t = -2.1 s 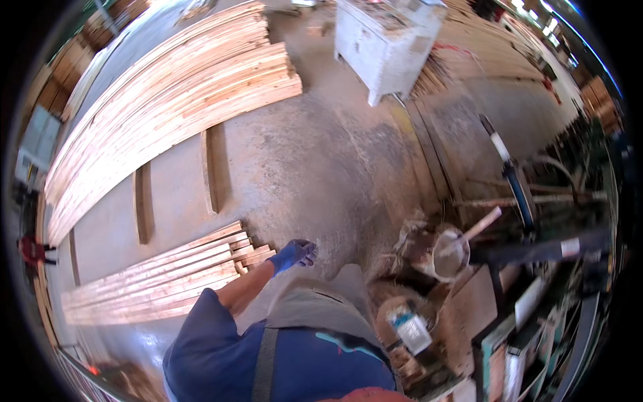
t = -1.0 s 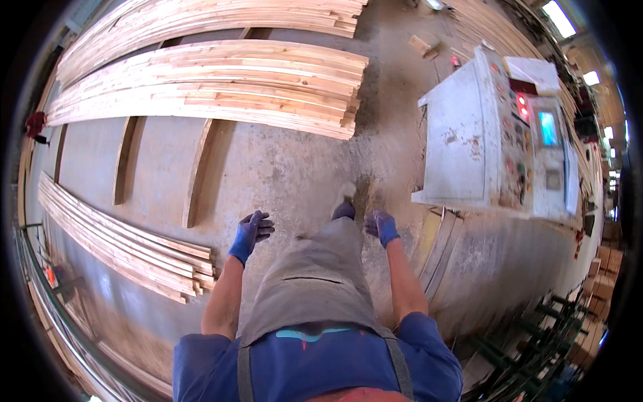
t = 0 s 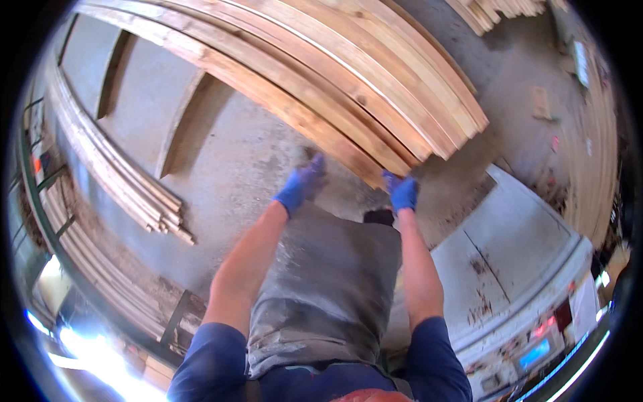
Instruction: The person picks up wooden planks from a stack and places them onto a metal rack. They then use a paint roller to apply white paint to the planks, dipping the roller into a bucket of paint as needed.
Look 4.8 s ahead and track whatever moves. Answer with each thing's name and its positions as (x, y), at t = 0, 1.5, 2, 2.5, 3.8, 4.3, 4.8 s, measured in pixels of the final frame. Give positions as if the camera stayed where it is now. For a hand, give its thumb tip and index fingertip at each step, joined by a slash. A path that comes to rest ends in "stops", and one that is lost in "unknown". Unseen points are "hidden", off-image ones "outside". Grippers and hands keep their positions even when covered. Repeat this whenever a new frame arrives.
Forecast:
bundle of long wooden planks: (241, 82) (270, 121) (279, 124) (281, 128) (264, 117) (211, 97) (187, 64)
left hand: (318, 155)/(322, 165) (324, 141)/(320, 150) (336, 157)/(330, 166) (335, 159)/(334, 162) (331, 156)/(328, 158) (303, 160)/(307, 164) (319, 151)/(323, 157)
right hand: (386, 169)/(392, 167) (360, 180)/(375, 177) (376, 194)/(388, 187) (398, 189)/(391, 187) (388, 179)/(384, 177) (381, 171)/(377, 169) (377, 175)/(368, 172)

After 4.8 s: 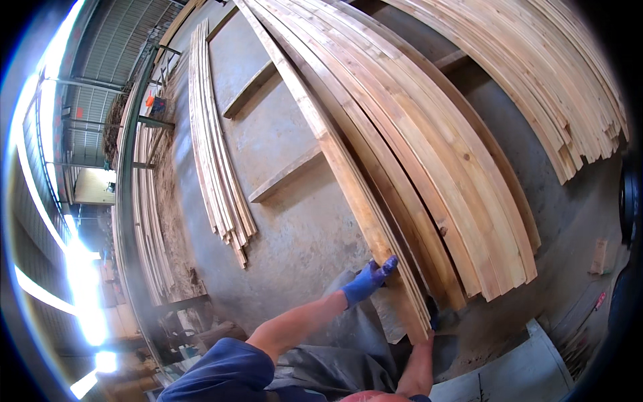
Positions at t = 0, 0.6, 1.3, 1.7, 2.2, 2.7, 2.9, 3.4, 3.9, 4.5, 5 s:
bundle of long wooden planks: (327, 136) (328, 142) (345, 165) (340, 171) (320, 173) (265, 195) (225, 202) (181, 209) (186, 229) (157, 256) (145, 258)
left hand: (395, 260)/(395, 265) (399, 261)/(393, 262) (427, 252)/(405, 269) (429, 246)/(412, 264) (337, 251)/(349, 256) (328, 281)/(339, 278) (286, 289)/(299, 286) (227, 343)/(241, 340) (247, 368)/(263, 369) (190, 363)/(197, 364) (176, 350)/(181, 350)
right hand: (430, 299)/(424, 294) (436, 297)/(428, 292) (434, 292)/(426, 283) (432, 285)/(427, 277) (416, 301)/(412, 295) (352, 326)/(355, 318) (265, 344)/(272, 323) (224, 258)/(233, 259) (201, 247)/(202, 250) (170, 268)/(172, 273) (154, 272)/(156, 278)

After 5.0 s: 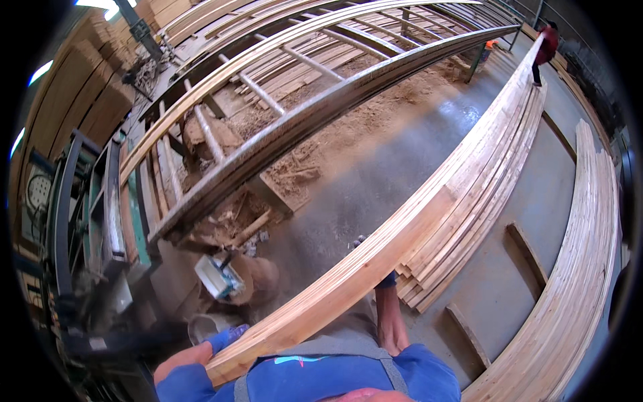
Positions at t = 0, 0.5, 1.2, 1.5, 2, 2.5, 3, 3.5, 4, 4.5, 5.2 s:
bundle of long wooden planks: (412, 221) (385, 156) (319, 102) (310, 94) (323, 98) (225, 144) (206, 145) (207, 147) (216, 141) (218, 149) (202, 164)
left hand: (250, 329)/(256, 334) (259, 225)/(261, 232) (193, 162)/(196, 173) (182, 162)/(187, 172) (206, 166)/(209, 173) (213, 165)/(216, 180) (181, 104)/(181, 111) (222, 148)/(212, 147) (224, 156)/(209, 153) unknown
right hand: (386, 244)/(368, 237) (316, 206)/(308, 203) (240, 146)/(237, 144) (227, 147)/(225, 148) (255, 125)/(265, 127) (249, 102)/(230, 96) (244, 94)/(227, 87) (233, 99)/(238, 94) (235, 102)/(242, 96) (232, 104)/(242, 97) (233, 110)/(234, 109)

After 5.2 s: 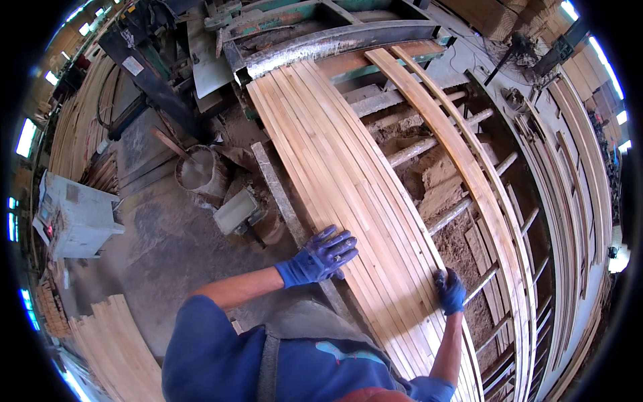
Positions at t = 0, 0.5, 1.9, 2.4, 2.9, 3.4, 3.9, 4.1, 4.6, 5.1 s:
bundle of long wooden planks: (367, 231) (378, 247) (382, 242) (378, 242) (387, 250) (381, 245) (404, 267) (409, 282) (436, 318) (436, 335)
left hand: (347, 276)/(354, 251) (341, 277)/(353, 251) (424, 245)/(430, 216) (401, 268)/(409, 235) (406, 274)/(419, 237) (337, 281)/(376, 248) (354, 266)/(388, 248) (354, 283)/(386, 258) (404, 266)/(421, 258) (397, 254)/(399, 234)
right hand: (439, 275)/(443, 271) (448, 264)/(442, 260) (407, 285)/(409, 271) (415, 297)/(409, 292) (428, 292)/(442, 276) (360, 317)/(388, 285) (409, 309)/(425, 295) (431, 295)/(441, 295) (430, 284)/(433, 280) (439, 364)/(444, 361)

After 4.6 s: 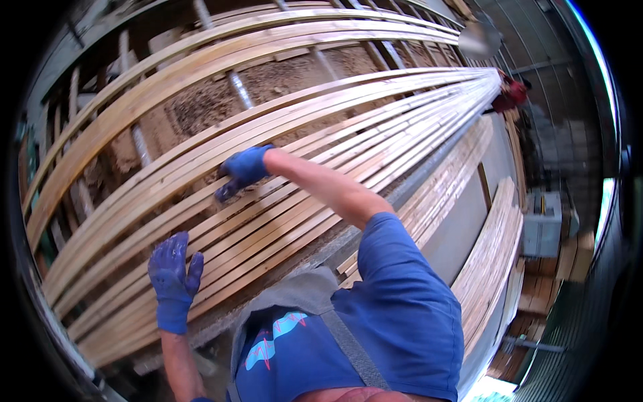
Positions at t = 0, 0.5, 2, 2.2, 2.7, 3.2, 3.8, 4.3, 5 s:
bundle of long wooden planks: (271, 186) (306, 161) (334, 185) (331, 182) (328, 174) (336, 173) (332, 165) (204, 240) (191, 275)
left hand: (195, 255)/(184, 235) (189, 243)/(171, 234) (201, 324)/(199, 329) (201, 320)/(199, 326) (213, 318)/(202, 315) (237, 317)/(220, 309) (236, 306)/(225, 297) (240, 298)/(233, 291) (258, 297)/(248, 297)
right hand: (225, 195)/(226, 180) (336, 193)/(335, 181) (402, 175)/(392, 180) (398, 173)/(387, 177) (433, 182)/(422, 181) (402, 183)/(394, 187) (386, 177)/(387, 188) (398, 176)/(396, 165) (222, 177)/(231, 164)

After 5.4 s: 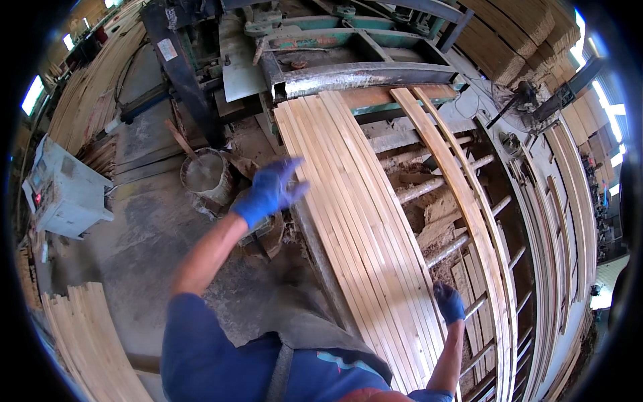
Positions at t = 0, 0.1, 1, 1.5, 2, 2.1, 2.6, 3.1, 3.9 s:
bundle of long wooden planks: (367, 241) (363, 225) (353, 180) (355, 183) (362, 188) (366, 193) (356, 195) (363, 188) (348, 192)
left hand: (308, 184)/(303, 159) (305, 146)/(295, 122) (311, 114)/(297, 98) (326, 107)/(308, 96) (329, 112)/(319, 94) (335, 115)/(321, 94) (341, 127)/(328, 102) (347, 111)/(330, 88) (283, 116)/(270, 120)
right hand: (436, 287)/(438, 292) (433, 274)/(432, 277) (431, 274)/(427, 283) (429, 274)/(425, 286) (416, 293)/(411, 295) (416, 293)/(410, 294) (421, 292)/(416, 290) (418, 297)/(414, 294) (431, 279)/(429, 279)

